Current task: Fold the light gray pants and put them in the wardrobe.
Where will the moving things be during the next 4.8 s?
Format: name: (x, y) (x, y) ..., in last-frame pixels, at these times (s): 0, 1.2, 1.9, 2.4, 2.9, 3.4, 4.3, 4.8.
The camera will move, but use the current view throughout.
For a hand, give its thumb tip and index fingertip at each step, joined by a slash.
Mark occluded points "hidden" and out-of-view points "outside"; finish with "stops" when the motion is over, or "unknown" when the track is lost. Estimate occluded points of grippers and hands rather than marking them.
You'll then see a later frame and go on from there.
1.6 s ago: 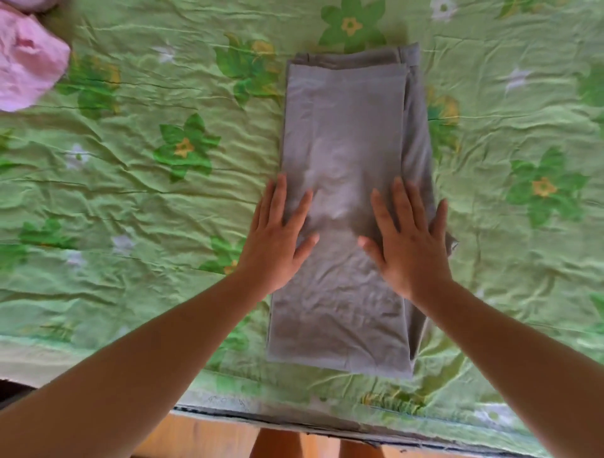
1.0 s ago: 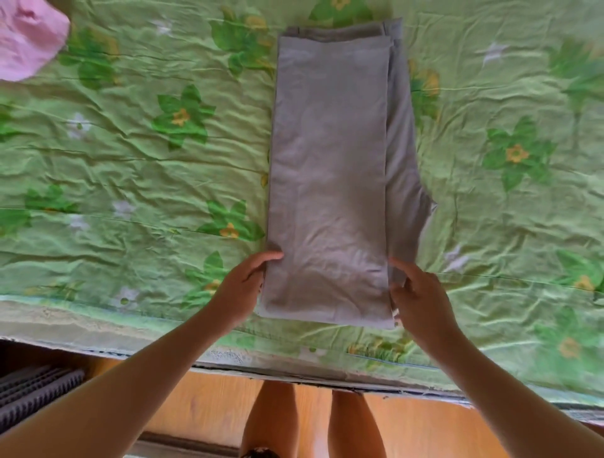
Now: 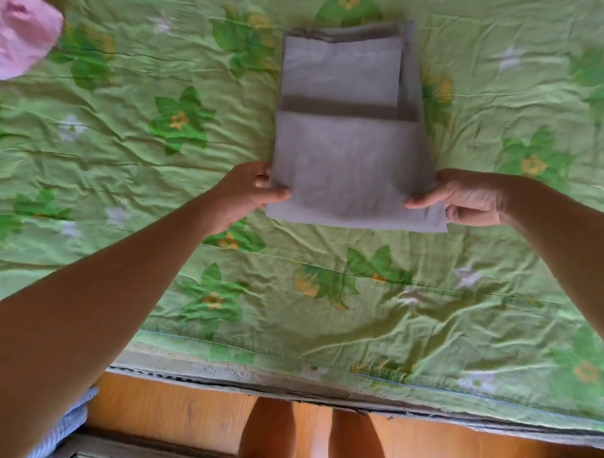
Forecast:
light gray pants: (351, 142) (359, 221) (349, 196) (348, 205) (353, 211) (396, 91) (365, 175) (370, 174)
left hand: (289, 197)/(287, 181) (282, 208)/(287, 203) (323, 233)/(318, 192) (329, 177)/(323, 135) (314, 153)/(310, 140) (308, 156)/(332, 123) (343, 154)/(331, 110) (321, 175)/(304, 138)
right hand: (412, 214)/(390, 203) (416, 247)/(402, 231) (345, 242)/(359, 197) (354, 177)/(370, 135) (402, 161)/(408, 155) (448, 163)/(450, 114) (373, 160)/(384, 123) (404, 185)/(424, 164)

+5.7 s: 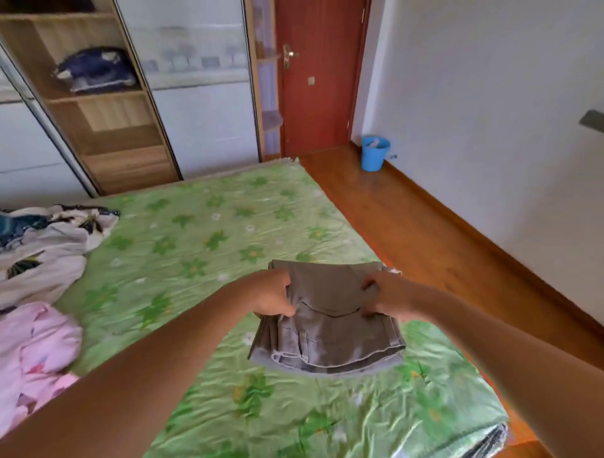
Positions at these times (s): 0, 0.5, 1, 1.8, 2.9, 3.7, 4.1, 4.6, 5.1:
light gray pants: (328, 316) outside outside outside (514, 51) (369, 39) (327, 33) (273, 33) (242, 35)
left hand: (291, 311)/(286, 297) (557, 174)/(531, 160) outside outside (505, 41)/(494, 44) (361, 31)/(352, 34) (322, 26)/(313, 28) (269, 27)/(261, 29) (241, 31)/(236, 34)
right hand: (360, 316)/(361, 292) outside outside outside (532, 33)/(524, 37) (377, 25)/(372, 27) (330, 21)/(325, 24) (273, 22)/(268, 23) (237, 23)/(235, 25)

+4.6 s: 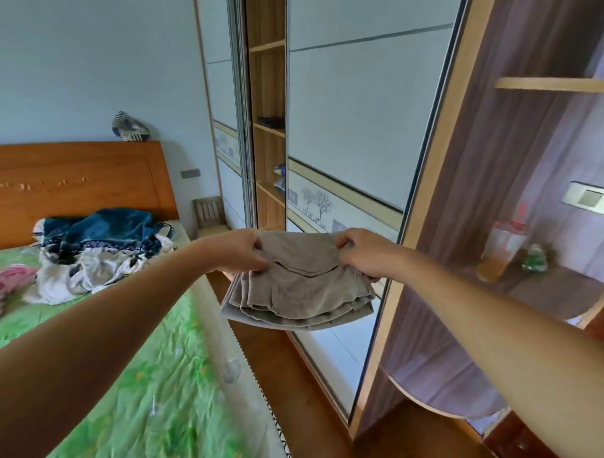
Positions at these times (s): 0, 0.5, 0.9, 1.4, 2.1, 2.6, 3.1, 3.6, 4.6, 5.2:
light gray pants: (300, 280) (287, 236) (263, 210) (228, 161) (216, 134) (255, 121) (277, 115) (282, 121) (279, 119) (260, 114)
left hand: (272, 263)/(265, 253) (263, 228)/(252, 229) (244, 203)/(234, 204) (212, 152)/(207, 152) (203, 126)/(200, 125) (244, 113)/(246, 113) (270, 106)/(275, 107) (274, 118)/(276, 119) (275, 114)/(272, 118) (235, 117)/(234, 120)
right hand: (343, 255)/(334, 250) (314, 210)/(306, 211) (282, 188)/(277, 189) (245, 146)/(241, 145) (229, 124)/(226, 122) (270, 113)/(268, 113) (289, 110)/(289, 111) (286, 120)/(288, 122) (280, 117)/(285, 122) (251, 113)/(257, 116)

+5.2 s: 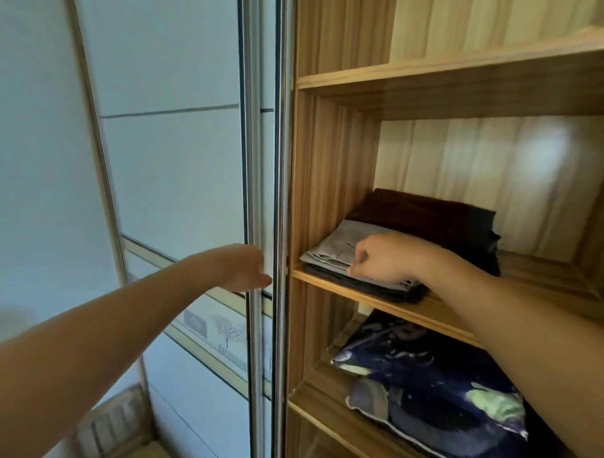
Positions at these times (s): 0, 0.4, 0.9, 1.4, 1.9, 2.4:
white sliding wardrobe door: (270, 217) (263, 207) (267, 215) (318, 234) (394, 244) (430, 256)
left hand: (270, 275)/(254, 278) (278, 272)/(269, 246) (288, 278)/(286, 247) (366, 321)/(386, 282) (458, 349)/(540, 339) (571, 410)/outside
right hand: (345, 270)/(359, 271) (290, 197)/(285, 190) (293, 198)/(283, 184) (422, 209)/(423, 210) outside outside

